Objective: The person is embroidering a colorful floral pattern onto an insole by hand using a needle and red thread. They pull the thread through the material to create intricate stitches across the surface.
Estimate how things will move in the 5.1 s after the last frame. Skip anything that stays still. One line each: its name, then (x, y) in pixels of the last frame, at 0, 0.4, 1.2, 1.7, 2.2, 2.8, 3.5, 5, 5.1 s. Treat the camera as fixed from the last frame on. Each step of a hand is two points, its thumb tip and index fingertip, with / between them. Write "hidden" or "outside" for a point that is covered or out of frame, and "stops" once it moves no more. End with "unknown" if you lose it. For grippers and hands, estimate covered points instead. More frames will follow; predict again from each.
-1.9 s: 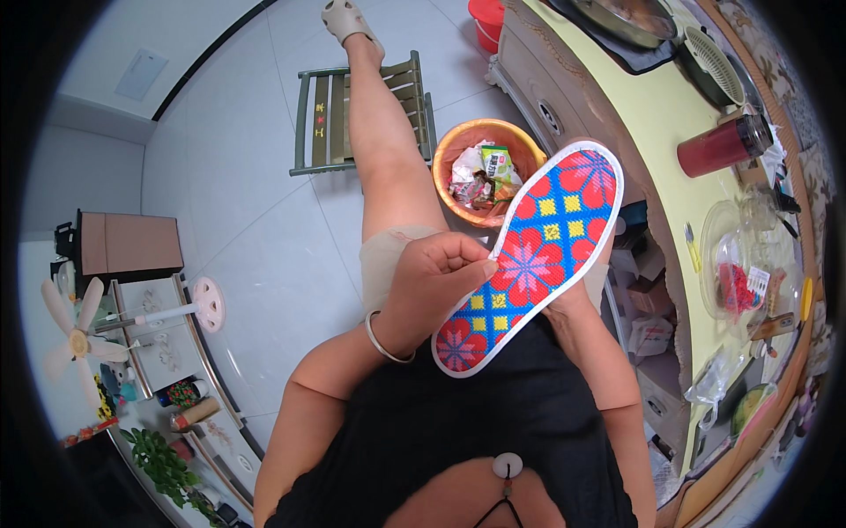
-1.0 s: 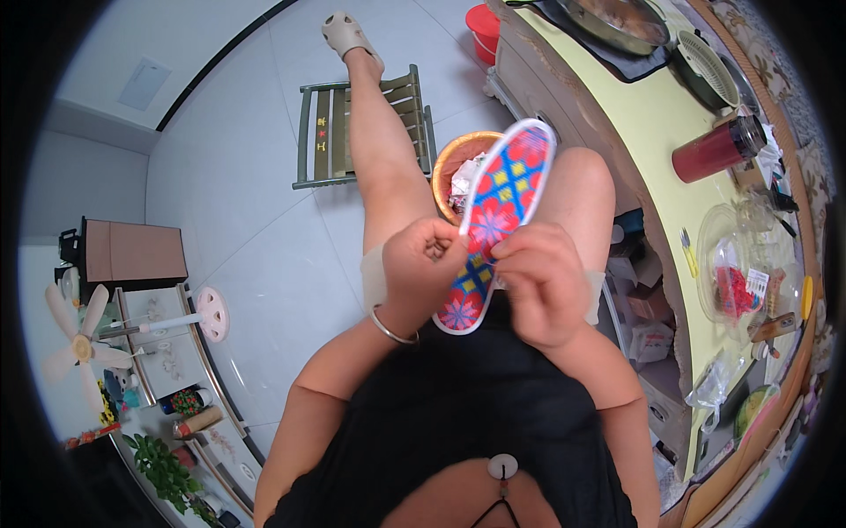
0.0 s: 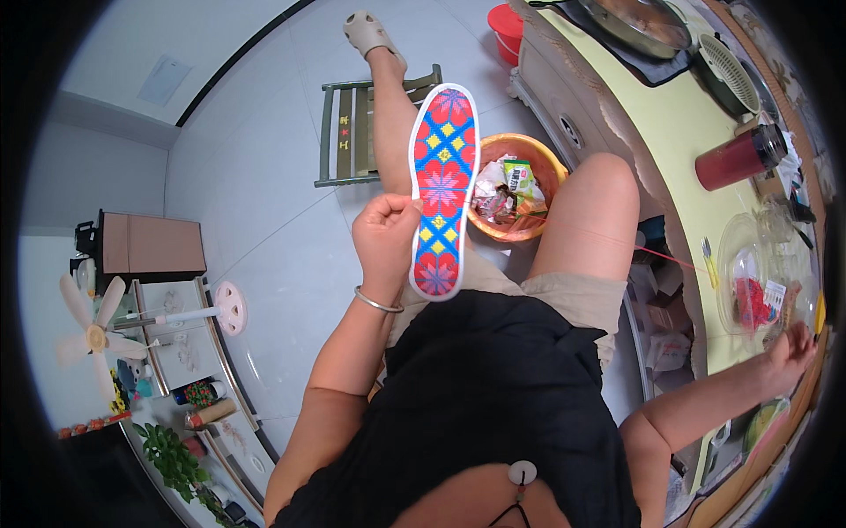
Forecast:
floral embroidered insole: (443, 190) (508, 216) (510, 217) (515, 213) (516, 212) (522, 209) (551, 235) (531, 233) (531, 230)
needle with red thread: (780, 334) (529, 237) (497, 236) (499, 235) (500, 238) (503, 242) hidden hidden hidden
left hand: (421, 205)/(417, 207) (473, 230)/(471, 232) (477, 240)/(474, 241) (483, 242)/(479, 237) (485, 244)/(478, 244) (489, 251)/(481, 247) (498, 257)/(502, 247) (485, 248)/(494, 245) (487, 241)/(496, 246)
right hand: (814, 345)/(809, 352) (551, 251)/(553, 241) (512, 244)/(517, 240) (514, 248)/(520, 243) (515, 249)/(517, 247) (507, 253)/(515, 242) (536, 234)/(524, 209) (533, 237)/(528, 219) (532, 239)/(528, 222)

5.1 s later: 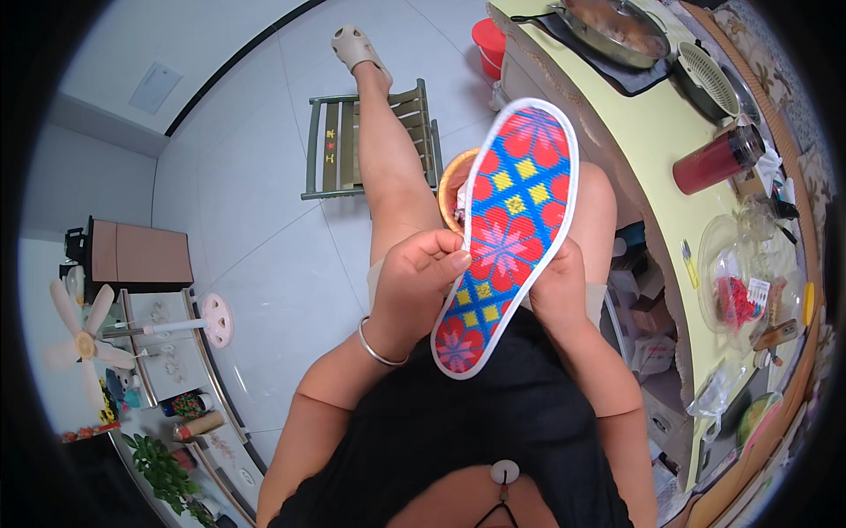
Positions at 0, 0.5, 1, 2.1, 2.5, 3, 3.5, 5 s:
floral embroidered insole: (506, 238) (380, 228) (385, 231) (388, 226) (467, 234) (519, 262) (501, 253) (492, 234)
needle with red thread: hidden (443, 250) (443, 255) (446, 257) (483, 241) hidden hidden (481, 253)
left hand: (463, 249)/(472, 254) (423, 244)/(422, 265) (428, 247)/(428, 264) (437, 250)/(441, 259) (457, 254)/(460, 253) (484, 277)/(482, 267) (472, 269)/(468, 261) (463, 258)/(455, 253)
right hand: (508, 247)/(504, 230) (471, 272)/(465, 259) (467, 277)/(467, 268) (469, 278)/(472, 264) (490, 258)/(487, 243) (514, 243)/(505, 220) (561, 237)/(570, 226) (502, 260)/(502, 253)

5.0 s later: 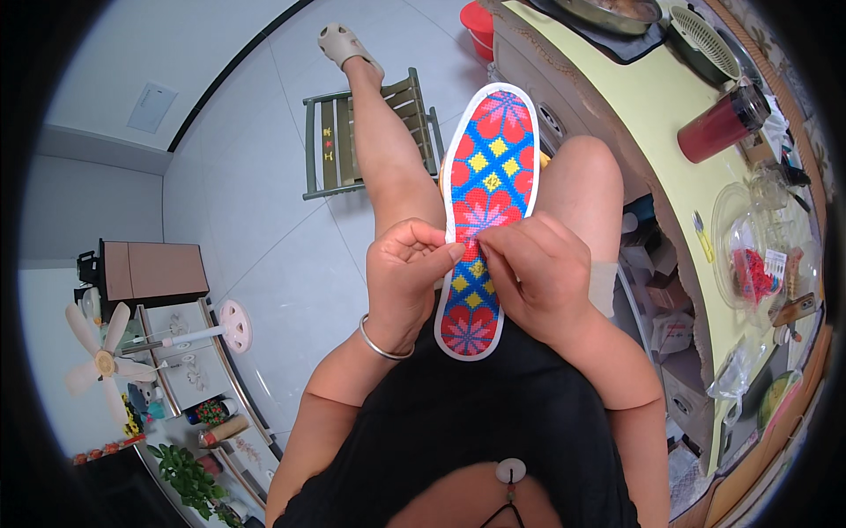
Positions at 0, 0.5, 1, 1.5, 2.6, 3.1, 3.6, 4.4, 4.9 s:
floral embroidered insole: (485, 218) (488, 220) (491, 214) (502, 227) (531, 254) (413, 195) (471, 208) (371, 221) (369, 222)
needle with red thread: (473, 239) (476, 239) (471, 243) hidden hidden (792, 270) (598, 229) (434, 241) (430, 244)
left hand: (457, 245)/(449, 241) (457, 247)/(449, 242) (461, 253)/(454, 243) (457, 244)/(455, 229) (482, 262)/(483, 252) (388, 216)/(391, 213) (437, 231)/(439, 225) (422, 229)/(418, 255) (422, 231)/(419, 256)
right hand: (497, 245)/(494, 237) (498, 251)/(496, 239) (487, 255)/(487, 244) (527, 216)/(519, 211) (553, 195)/(525, 189) (795, 270)/(793, 281) (610, 202)/(605, 198) (465, 256)/(453, 247) (463, 262)/(457, 253)

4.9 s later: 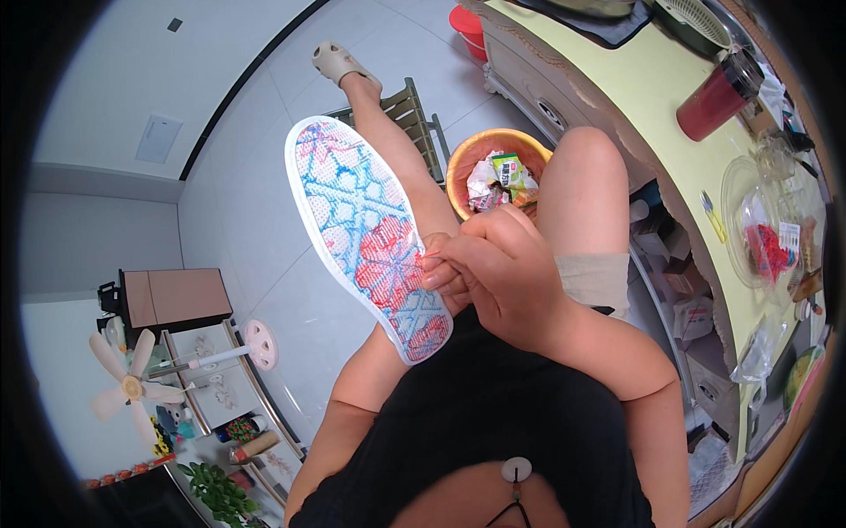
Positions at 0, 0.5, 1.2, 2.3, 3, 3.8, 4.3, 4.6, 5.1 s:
floral embroidered insole: (371, 238) (376, 235) (511, 237) (513, 244) (514, 246) (517, 249) (517, 249) (524, 250) (501, 227)
left hand: (424, 241)/(423, 265) (425, 241)/(428, 262) (474, 262)/(478, 253) (476, 267)/(480, 258) (478, 271)/(479, 259) (480, 271)/(478, 265) (482, 272)/(480, 264) (484, 272)/(483, 265) (469, 251)/(467, 246)
right hand: (462, 269)/(454, 261) (465, 268)/(458, 260) (496, 238)/(494, 199) (502, 246)/(506, 210) (510, 239)/(509, 204) (512, 235)/(510, 206) (513, 232)/(506, 206) (516, 239)/(507, 212) (550, 202)/(550, 191)

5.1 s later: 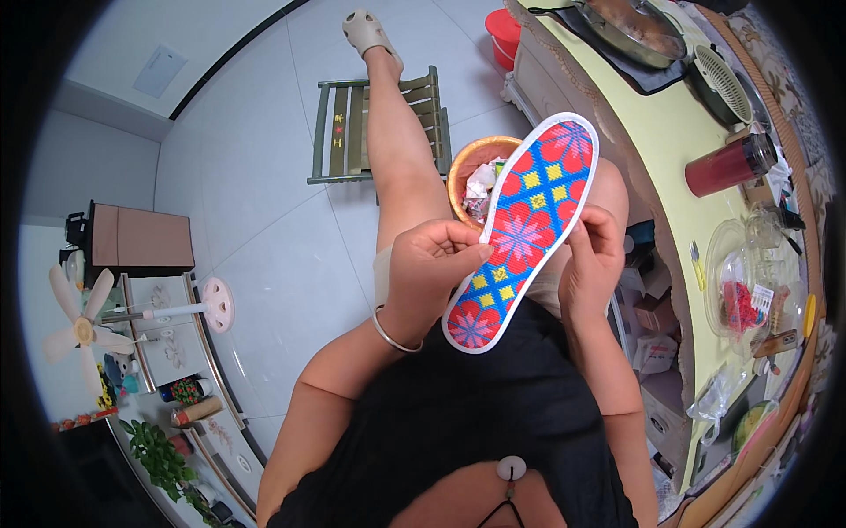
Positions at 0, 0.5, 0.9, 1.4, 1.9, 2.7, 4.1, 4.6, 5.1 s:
floral embroidered insole: (522, 232) (523, 229) (529, 242) (529, 245) (536, 252) (533, 252) (405, 223) stops
left hand: (487, 249)/(484, 244) (487, 248)/(488, 239) (493, 254)/(499, 253) (491, 256)/(497, 252) (498, 268)/(496, 258) (496, 266)/(497, 257) (447, 236)/(449, 258) (450, 239)/(449, 265) (454, 241)/(451, 269)
right hand: (569, 220)/(571, 209) (535, 236)/(535, 216) (514, 248)/(516, 219) (511, 262)/(514, 236) (508, 260)/(517, 222) (513, 255)/(521, 219) (502, 275)/(496, 263) stops

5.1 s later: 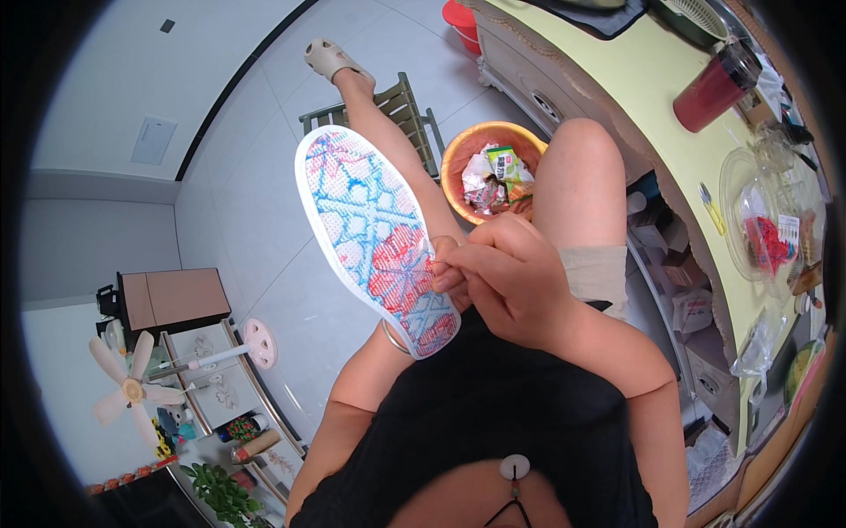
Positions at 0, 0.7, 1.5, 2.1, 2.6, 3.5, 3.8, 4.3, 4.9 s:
floral embroidered insole: (378, 240) (378, 239) (381, 239) (388, 240) (519, 248) (490, 208) (439, 192) (440, 189) (501, 218)
needle with red thread: (439, 260) (441, 261) (445, 264) (447, 262) (452, 254) (462, 239) (536, 280) (618, 213) hidden
left hand: (428, 245)/(430, 273) (428, 245)/(431, 274) (430, 246)/(436, 271) (436, 244)/(440, 270) (479, 263)/(483, 261) (462, 242)/(459, 237) (421, 214)/(416, 215) (414, 217)/(407, 217) (441, 258)/(439, 252)
right hand: (471, 271)/(460, 263) (472, 273)/(462, 265) (477, 275)/(467, 270) (479, 276)/(469, 269) (504, 243)/(503, 210) (485, 245)/(476, 233) (601, 213)/(587, 219) (633, 204)/(628, 189) (577, 182)/(559, 167)

